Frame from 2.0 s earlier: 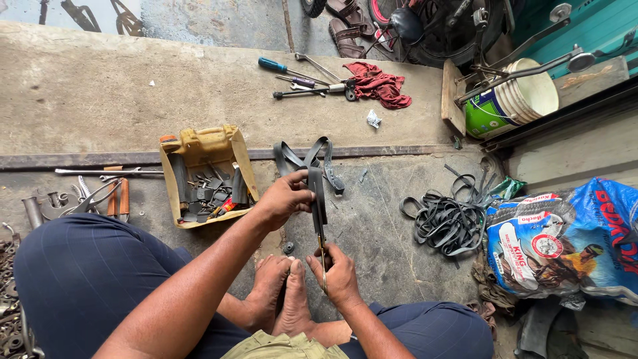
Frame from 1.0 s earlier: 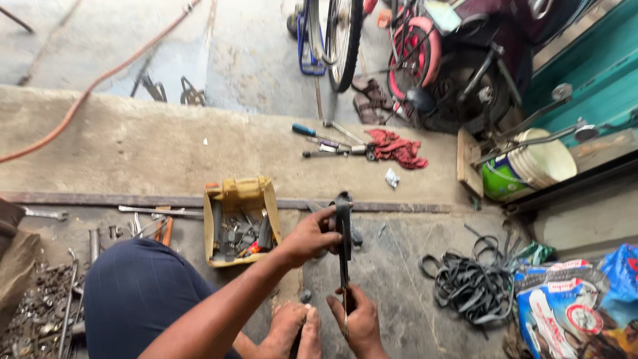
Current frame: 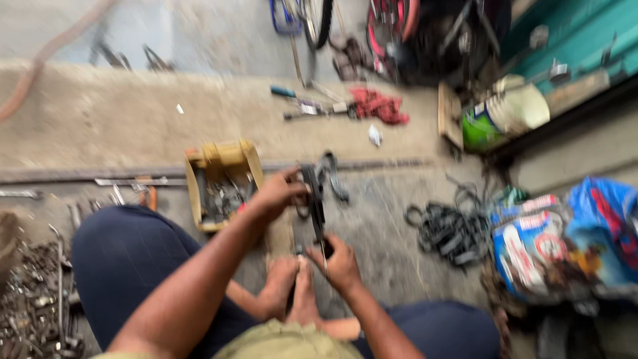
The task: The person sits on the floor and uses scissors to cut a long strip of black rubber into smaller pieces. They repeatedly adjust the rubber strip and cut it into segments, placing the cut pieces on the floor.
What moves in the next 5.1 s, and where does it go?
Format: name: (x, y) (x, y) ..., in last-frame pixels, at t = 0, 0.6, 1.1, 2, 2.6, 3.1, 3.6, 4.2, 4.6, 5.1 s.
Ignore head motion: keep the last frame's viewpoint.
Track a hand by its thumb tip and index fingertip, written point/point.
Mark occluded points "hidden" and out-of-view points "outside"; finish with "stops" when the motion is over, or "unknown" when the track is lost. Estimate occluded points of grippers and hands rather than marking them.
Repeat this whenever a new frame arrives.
long black rubber strip: (313, 194) (314, 183) (311, 183) (316, 186) (316, 184) (312, 180) (318, 186) (319, 186) (315, 184) (315, 183)
right hand: (306, 251)/(318, 242) (302, 244)/(313, 239) (304, 246)/(313, 244) (302, 242)/(314, 237) stops

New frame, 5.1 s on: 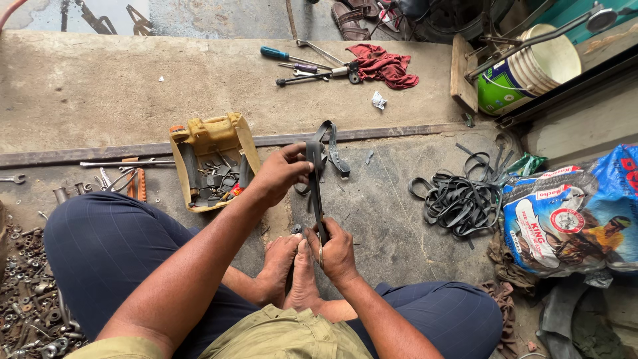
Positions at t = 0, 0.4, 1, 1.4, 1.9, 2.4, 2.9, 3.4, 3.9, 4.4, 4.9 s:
left hand: (311, 166)/(315, 146) (314, 177)/(319, 145) (313, 180)/(318, 151) (309, 169)/(315, 148) (312, 177)/(316, 149) (314, 180)/(317, 153) (307, 176)/(311, 153) stops

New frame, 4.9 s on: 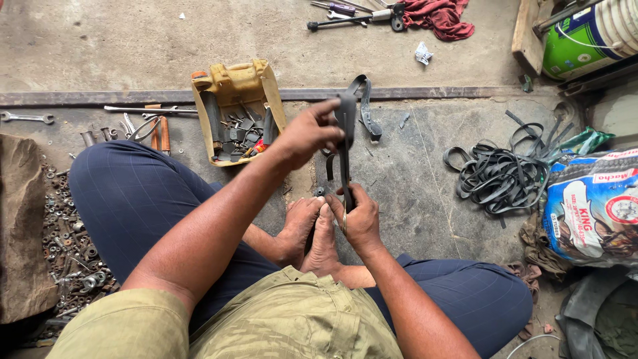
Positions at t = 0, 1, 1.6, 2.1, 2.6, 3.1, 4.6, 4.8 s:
long black rubber strip: (346, 126) (349, 129) (349, 130) (352, 131) (341, 123) (346, 125) (343, 126) (351, 137)
left hand: (341, 136)/(348, 103) (345, 139)/(349, 103) (346, 141)/(351, 106) (346, 139)/(354, 107) (341, 129)/(346, 98) (341, 134)/(346, 99) (342, 132)/(351, 106) (347, 145)/(357, 114)

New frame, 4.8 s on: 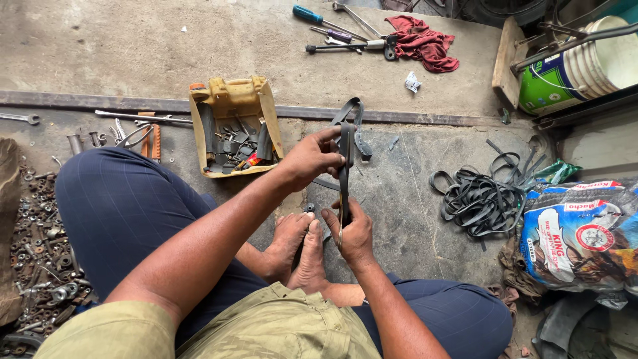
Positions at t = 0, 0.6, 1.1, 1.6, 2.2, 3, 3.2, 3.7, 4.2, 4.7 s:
long black rubber strip: (346, 152) (346, 151) (339, 142) (340, 142) (340, 144) (337, 140) (345, 149) (341, 145) stops
left hand: (342, 159)/(352, 129) (342, 158)/(350, 127) (339, 151)/(347, 122) (338, 146)/(348, 120) (337, 152)/(346, 120) (337, 144)/(343, 118) (340, 158)/(348, 128) (338, 152)/(347, 125) (336, 144)/(344, 121) (337, 147)/(341, 118)

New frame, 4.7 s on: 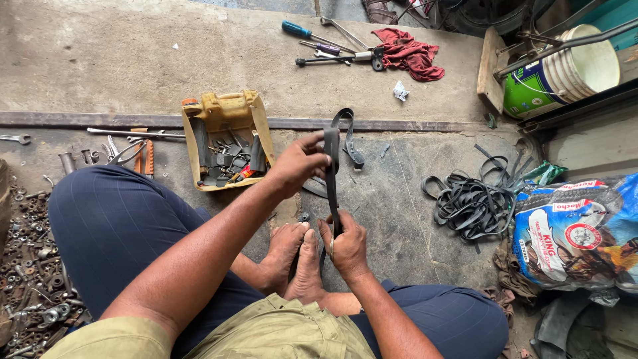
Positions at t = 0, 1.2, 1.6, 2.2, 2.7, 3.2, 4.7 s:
left hand: (328, 162)/(332, 134) (327, 161)/(331, 135) (332, 171)/(339, 138) (334, 174)/(344, 142) (332, 172)/(343, 144) (326, 161)/(336, 137) (331, 171)/(340, 143)

